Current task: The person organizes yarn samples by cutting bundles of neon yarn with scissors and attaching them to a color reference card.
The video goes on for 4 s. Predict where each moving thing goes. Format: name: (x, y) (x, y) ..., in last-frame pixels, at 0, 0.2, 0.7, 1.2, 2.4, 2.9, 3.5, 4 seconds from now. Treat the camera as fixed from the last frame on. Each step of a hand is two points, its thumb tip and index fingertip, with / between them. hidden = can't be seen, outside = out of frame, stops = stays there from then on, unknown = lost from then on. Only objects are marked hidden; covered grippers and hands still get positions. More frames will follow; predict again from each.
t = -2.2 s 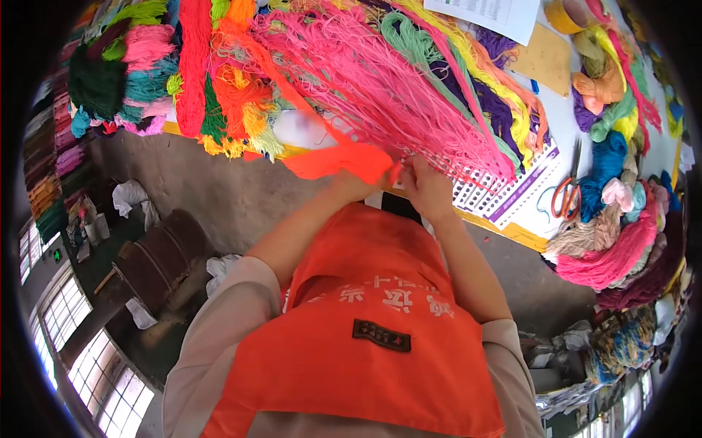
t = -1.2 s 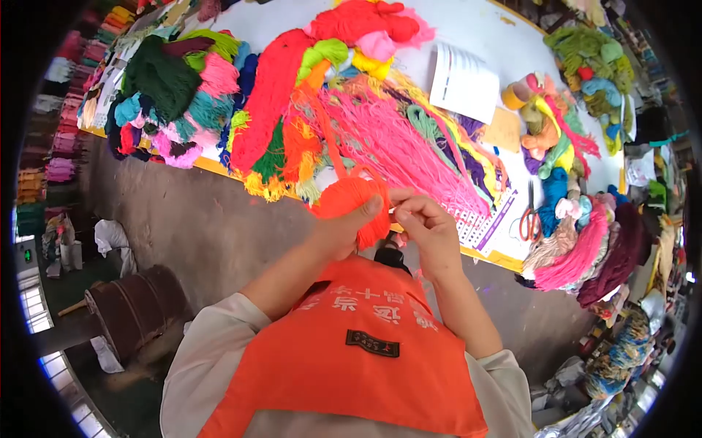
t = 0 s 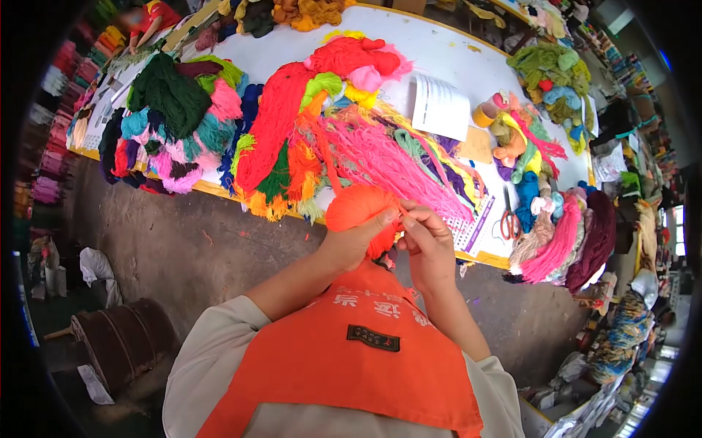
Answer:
left hand: (394, 213)/(406, 203) (389, 206)/(405, 200) (388, 200)/(406, 198) (388, 197)/(406, 194) (390, 202)/(400, 202) (389, 198)/(397, 196) (392, 201)/(405, 200) (394, 201)/(405, 201)

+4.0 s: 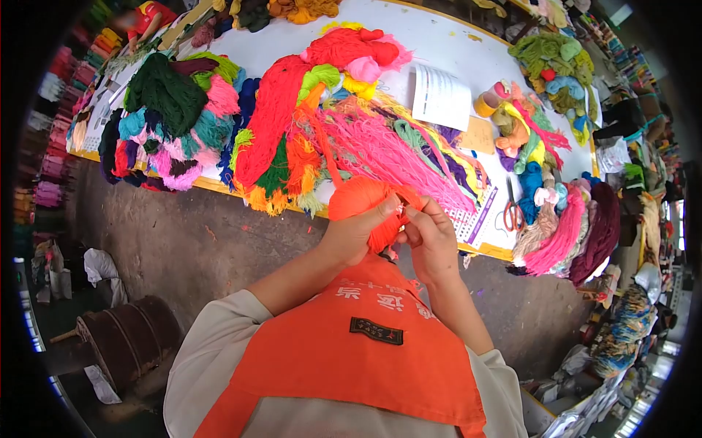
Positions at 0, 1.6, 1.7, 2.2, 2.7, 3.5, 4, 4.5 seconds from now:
neon orange yarn bundle: (363, 200) (306, 184) (325, 189) (385, 217) (394, 214) (391, 204) (404, 204) (377, 189)
thin bunch of neon orange yarn strands: hidden (498, 271) (502, 255) (443, 255) (459, 267) (442, 243) (424, 216) (408, 200)
left hand: (390, 195)/(402, 194) (308, 176)/(315, 171) (358, 191)/(364, 193) (410, 218)/(403, 229) (416, 216)/(414, 226) (408, 204)/(410, 207) (415, 211)/(417, 215) (393, 185)/(391, 182)
right hand: (410, 209)/(406, 204) (518, 257)/(518, 256) (476, 233)/(474, 234) (421, 213)/(422, 213) stops

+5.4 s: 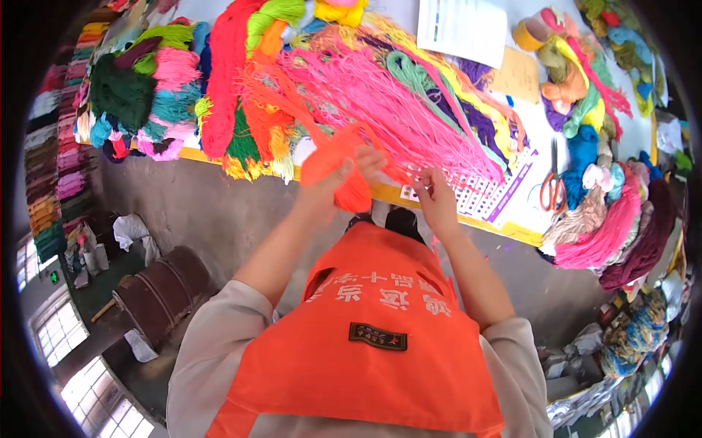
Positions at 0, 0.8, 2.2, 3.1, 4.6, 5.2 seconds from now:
neon orange yarn bundle: (335, 164) (260, 247) (260, 286) (251, 291) (260, 271) (257, 283)
left hand: (351, 163)/(365, 147) (296, 273)/(318, 247) (289, 302)/(330, 277) (263, 300)/(311, 290) (295, 295)/(307, 258) (278, 302)/(298, 275)
right hand: (417, 185)/(420, 180) (336, 277)/(327, 269) (317, 314)/(314, 309) (328, 318)/(321, 312) (319, 314)/(313, 297) (310, 314)/(306, 295)

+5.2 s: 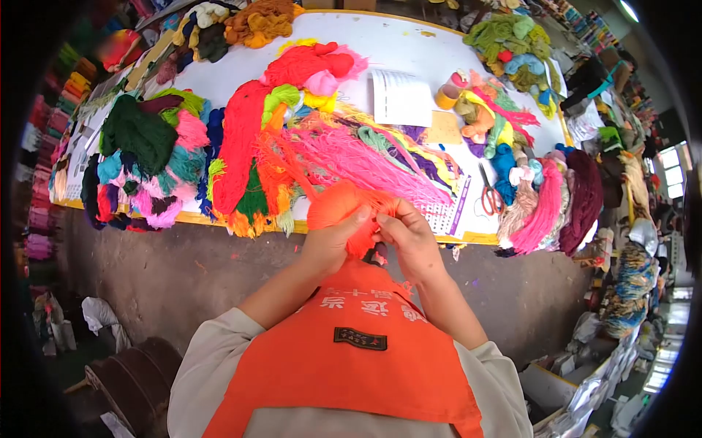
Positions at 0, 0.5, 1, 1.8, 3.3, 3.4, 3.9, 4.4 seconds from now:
neon orange yarn bundle: (344, 208) (322, 225) (305, 212) (385, 216) (395, 207) (395, 209) (367, 200) (376, 207)
thin bunch of neon orange yarn strands: hidden (447, 234) (490, 271) (434, 242) (409, 215) (409, 215) (377, 196) (352, 182)
left hand: (364, 207)/(371, 195) (257, 191)/(251, 199) (331, 202)/(340, 203) (401, 218)/(402, 222) (407, 209)/(409, 211) (410, 215)/(413, 216) (351, 175)/(357, 175) (402, 205)/(400, 206)
right hand: (381, 216)/(376, 207) (519, 228)/(516, 226) (505, 238)/(503, 236) (409, 215)/(411, 211) stops

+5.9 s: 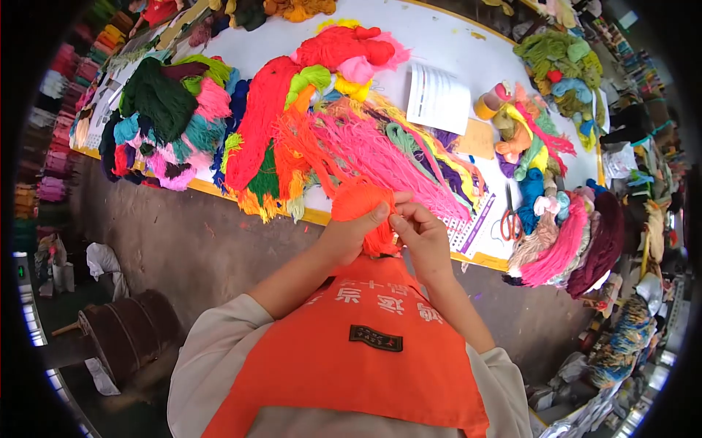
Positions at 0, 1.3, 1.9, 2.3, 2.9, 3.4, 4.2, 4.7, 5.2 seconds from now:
neon orange yarn bundle: (362, 206) (357, 214) (362, 218) (358, 213) (363, 212) (363, 213) (364, 217) (370, 210) (380, 207)
left hand: (386, 203)/(406, 195) (387, 217)/(406, 206) (384, 212)/(410, 207) (379, 205)/(402, 205) (383, 207)/(409, 203) (388, 207)/(411, 204) (393, 217)/(411, 208) (402, 213)/(410, 209) (409, 207)/(416, 207)
right hand: (398, 217)/(394, 217) (395, 222)/(394, 217) (402, 225)/(402, 223) (414, 221)/(410, 212) (402, 223)/(402, 220) (403, 223)/(404, 214) (408, 226)/(406, 216) (417, 222)/(412, 218) (420, 218)/(412, 219)

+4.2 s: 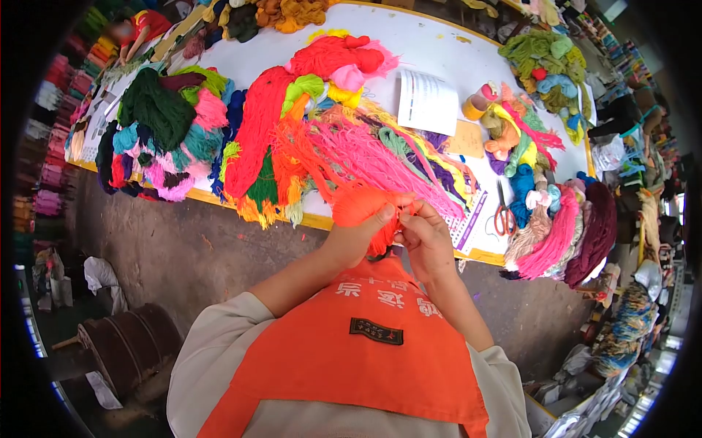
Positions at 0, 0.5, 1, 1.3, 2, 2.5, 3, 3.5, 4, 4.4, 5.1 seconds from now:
neon orange yarn bundle: (364, 209) (370, 203) (379, 200) (375, 199) (375, 197) (375, 198) (373, 200) (376, 204) (376, 198) stops
left hand: (392, 207)/(408, 200) (399, 204)/(406, 201) (406, 198)/(412, 199) (402, 199)/(407, 200) (403, 202)/(405, 196) (404, 201)/(406, 197) (399, 198)/(405, 197) (394, 201)/(402, 203) (393, 194)/(409, 188) (407, 205)/(414, 194) (401, 203)/(411, 193)
right hand: (406, 215)/(403, 207) (414, 211)/(409, 208) (416, 207)/(409, 209) (412, 207)/(406, 212) (410, 216)/(408, 221) (409, 216)/(407, 222) (410, 216)/(406, 220) (412, 214)/(405, 210) (416, 207)/(412, 202) (417, 214)/(418, 210) (423, 203)/(419, 200)

